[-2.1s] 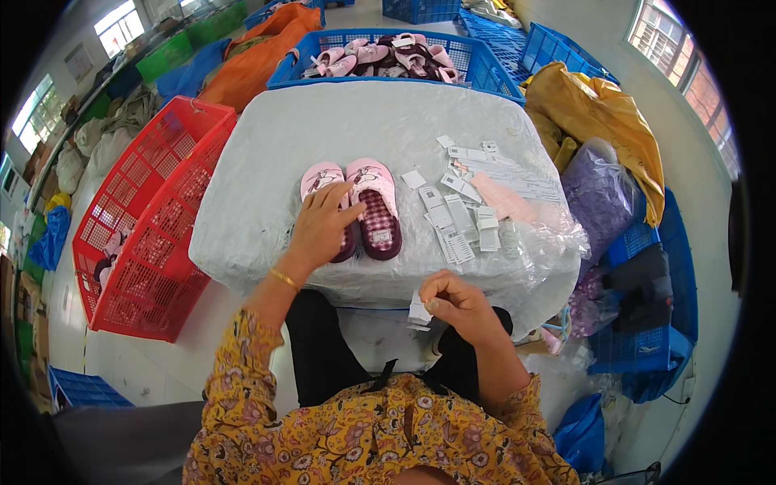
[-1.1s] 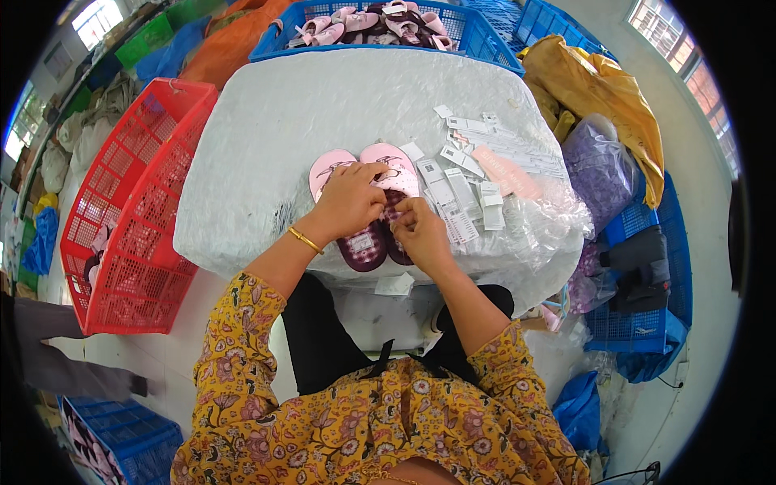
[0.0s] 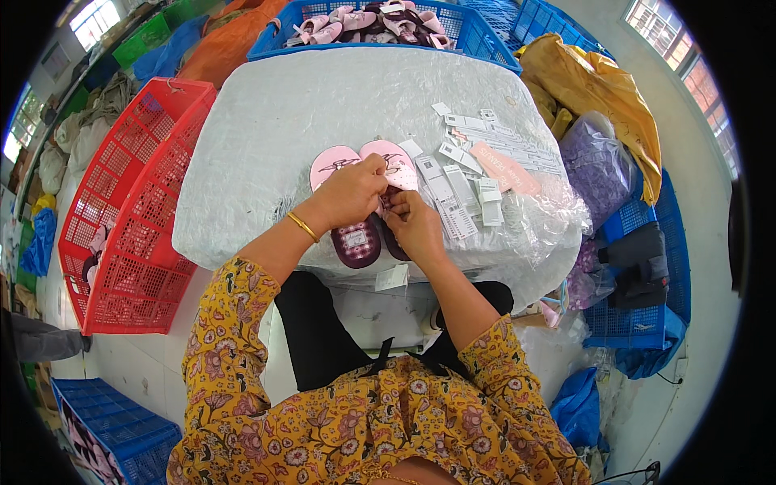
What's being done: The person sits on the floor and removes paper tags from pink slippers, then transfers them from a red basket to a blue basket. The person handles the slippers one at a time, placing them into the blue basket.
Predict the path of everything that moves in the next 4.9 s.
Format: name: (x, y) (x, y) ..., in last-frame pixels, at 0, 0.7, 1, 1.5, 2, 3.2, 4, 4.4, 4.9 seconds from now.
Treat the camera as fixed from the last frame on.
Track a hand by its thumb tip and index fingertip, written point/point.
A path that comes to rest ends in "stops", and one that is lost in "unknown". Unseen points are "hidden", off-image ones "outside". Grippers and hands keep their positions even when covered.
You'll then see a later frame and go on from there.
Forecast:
bunch of paper tags: (392, 278) (399, 285) (391, 273) (394, 273) (389, 273) (423, 259) (401, 234) hidden hidden
left hand: (375, 197)/(377, 195) (351, 211)/(360, 199) (353, 213)/(364, 199) (354, 214)/(365, 199) (356, 203)/(363, 198) (353, 201)/(350, 199) (376, 205)/(376, 204) (383, 212)/(388, 206) (385, 220)/(387, 210)
right hand: (386, 213)/(395, 202) (372, 227)/(379, 208) (374, 226)/(383, 203) (378, 223)/(385, 204) (374, 218)/(386, 205) (429, 262)/(436, 260) (413, 233)/(409, 225) (404, 212)/(406, 197) (400, 216)/(404, 197)

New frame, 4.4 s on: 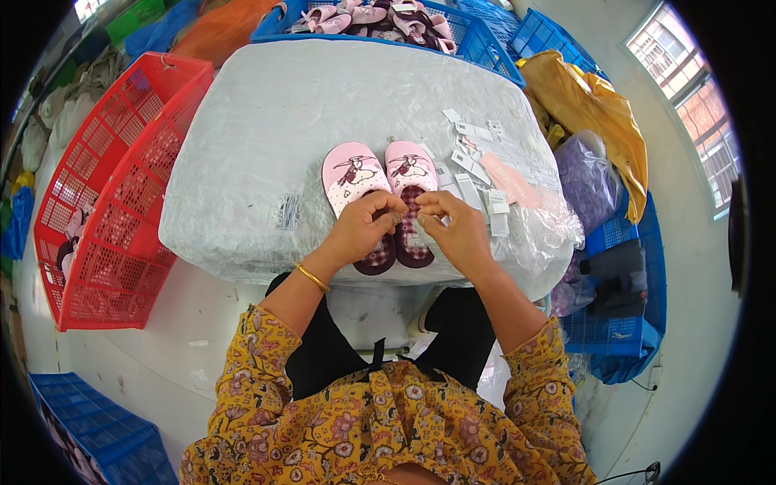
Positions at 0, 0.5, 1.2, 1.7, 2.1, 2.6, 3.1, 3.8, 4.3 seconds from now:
pair of pink slippers: (382, 204) (382, 204) (382, 204) (382, 204) (382, 204) (382, 204) (383, 202) (378, 204) (402, 194)
bunch of paper tags: hidden hidden hidden hidden hidden hidden hidden (400, 252) (413, 231)
left hand: (398, 217)/(402, 211) (399, 225)/(403, 215) (399, 226)/(400, 219) (399, 226)/(400, 220) (395, 232)/(396, 227) (395, 228)/(394, 224) (378, 214)/(388, 202) (383, 190)/(394, 188) (378, 170)/(391, 168)
right hand: (422, 218)/(424, 203) (416, 222)/(420, 203) (414, 224)/(418, 205) (414, 223)/(418, 205) (408, 232)/(411, 214) (407, 230)/(409, 216) (416, 230)/(419, 218) (471, 288)/(472, 283) (482, 294)/(484, 291)

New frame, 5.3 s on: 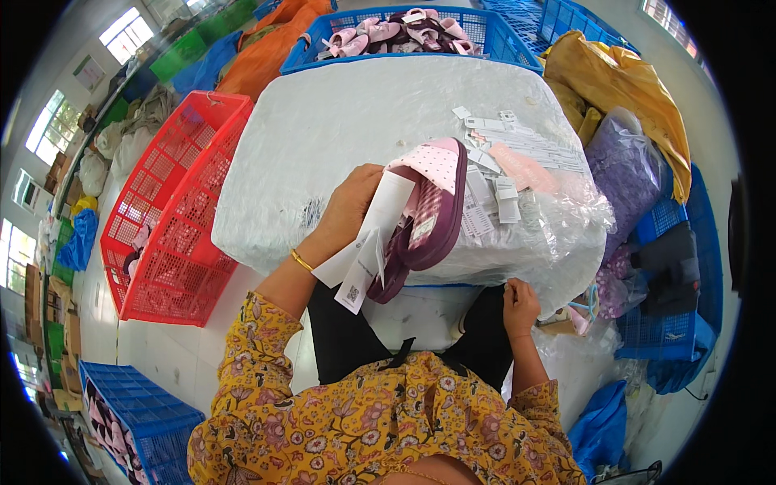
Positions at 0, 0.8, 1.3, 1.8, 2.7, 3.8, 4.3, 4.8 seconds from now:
pair of pink slippers: (415, 216) (399, 227) (478, 9) hidden hidden hidden hidden hidden
bunch of paper tags: (364, 249) (343, 249) hidden hidden hidden hidden hidden hidden
red plastic basket: (170, 210) (170, 210) (170, 210) (170, 210) (170, 210) (187, 196) (189, 201) (184, 231)
left hand: (395, 208)/(397, 177) (370, 197)/(379, 182) (432, 64)/(439, 39) (313, 205)/(307, 185) (326, 219)/(322, 204) (171, 262)/(169, 262) (196, 244)/(190, 247) (166, 272)/(161, 273)
right hand: (510, 286)/(511, 283) (506, 288)/(508, 286) (511, 287)/(513, 284) (445, 298)/(441, 286) (283, 154)/(286, 138) (290, 151)/(293, 140) stops

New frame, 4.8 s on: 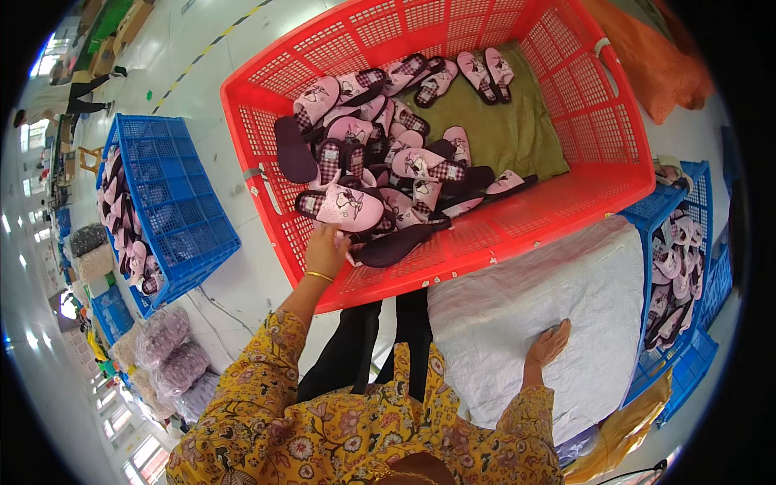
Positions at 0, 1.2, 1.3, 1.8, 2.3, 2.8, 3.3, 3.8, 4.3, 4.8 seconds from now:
pink slipper: (427, 166) (431, 168) (437, 173) (467, 165) (444, 167) (453, 144) (456, 134) (461, 133) (455, 122) (566, 320)
pink slipper: (424, 198) (424, 198) (424, 198) (424, 198) (424, 198) (423, 161) (428, 146) (430, 140) (427, 121) (542, 349)
left hand: (351, 241)/(341, 225) (355, 222)/(348, 206) (348, 224)/(341, 208) (323, 234)/(310, 210) (291, 234)/(291, 225) (290, 232)/(292, 227) (288, 236)/(289, 232) (286, 241)/(287, 236) (285, 234)/(287, 229) (292, 234)/(289, 226)
right hand: (554, 327)/(566, 319) (431, 168)/(449, 158) (437, 168)/(450, 154) (475, 170)/(483, 167) (427, 207)/(454, 180) (449, 175)/(458, 166) (452, 154)/(455, 149) (448, 144)/(452, 137) (453, 133)/(458, 127) (510, 313)/(525, 301)

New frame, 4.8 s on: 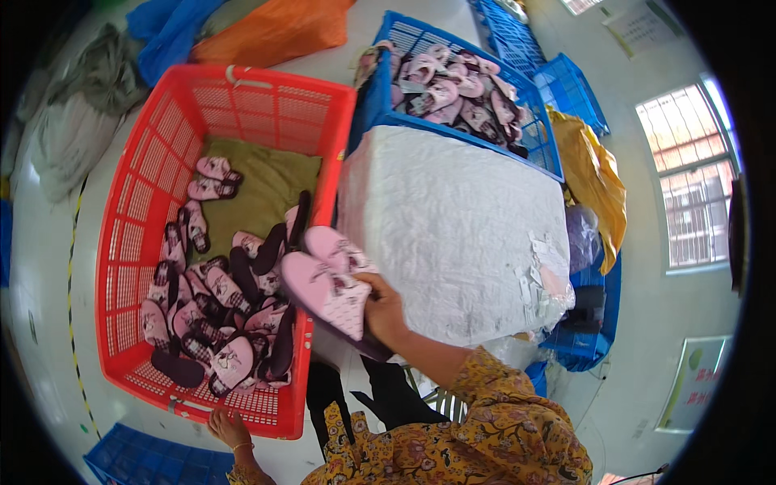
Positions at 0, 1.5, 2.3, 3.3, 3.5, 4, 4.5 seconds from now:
pink slipper: (346, 261) (550, 205) stops
pink slipper: (332, 303) (536, 204) stops
left hand: (232, 414)/(226, 412) (236, 408)/(225, 406) (179, 394)/(177, 393) (181, 398)/(178, 395) stops
right hand: (356, 292)/(352, 275) (379, 278)/(375, 272) (225, 345)/(223, 336) (253, 279)/(253, 275) (243, 273)/(253, 262) (245, 285)/(248, 278) (241, 279)/(244, 273)

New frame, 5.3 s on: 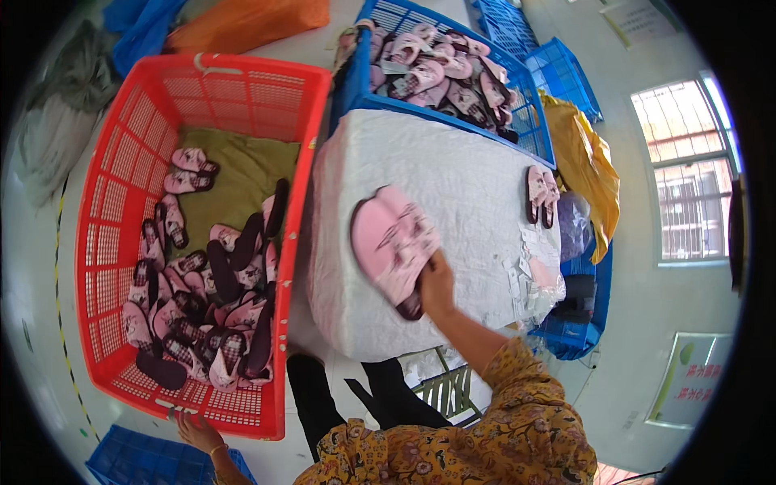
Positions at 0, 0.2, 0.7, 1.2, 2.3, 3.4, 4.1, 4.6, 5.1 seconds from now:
pink slipper: (226, 360) (226, 360) (226, 360) (226, 360) (226, 360) (226, 360) (226, 360) (226, 360) (212, 340)
pink slipper: (412, 236) (511, 199) (520, 177) (520, 177) (520, 177) (520, 177) (520, 177) hidden hidden
pink slipper: (388, 257) (487, 201) (504, 169) (504, 169) (504, 169) (504, 169) (504, 169) hidden hidden
pink slipper: (184, 355) (184, 355) (184, 355) (184, 355) (184, 355) (199, 307) (329, 286) (321, 292) hidden
pink slipper: (191, 332) (191, 332) (191, 332) (191, 332) (194, 334) (193, 259) (371, 262) (384, 254) (339, 242)
left hand: (196, 413)/(185, 411) (209, 414)/(196, 410) (227, 412)/(212, 405) (175, 403)/(163, 398) (164, 393)/(162, 392) (165, 392)/(164, 391) (279, 355)/(270, 348) (244, 351)/(238, 349) (214, 368)/(208, 367)
right hand: (410, 265)/(409, 252) (506, 207)/(507, 207) (482, 223)/(485, 217) (251, 309)/(248, 303) (201, 340)/(196, 336) (214, 265)/(210, 274) (371, 272)/(359, 277) (388, 270)/(391, 269) (344, 273)/(346, 259)

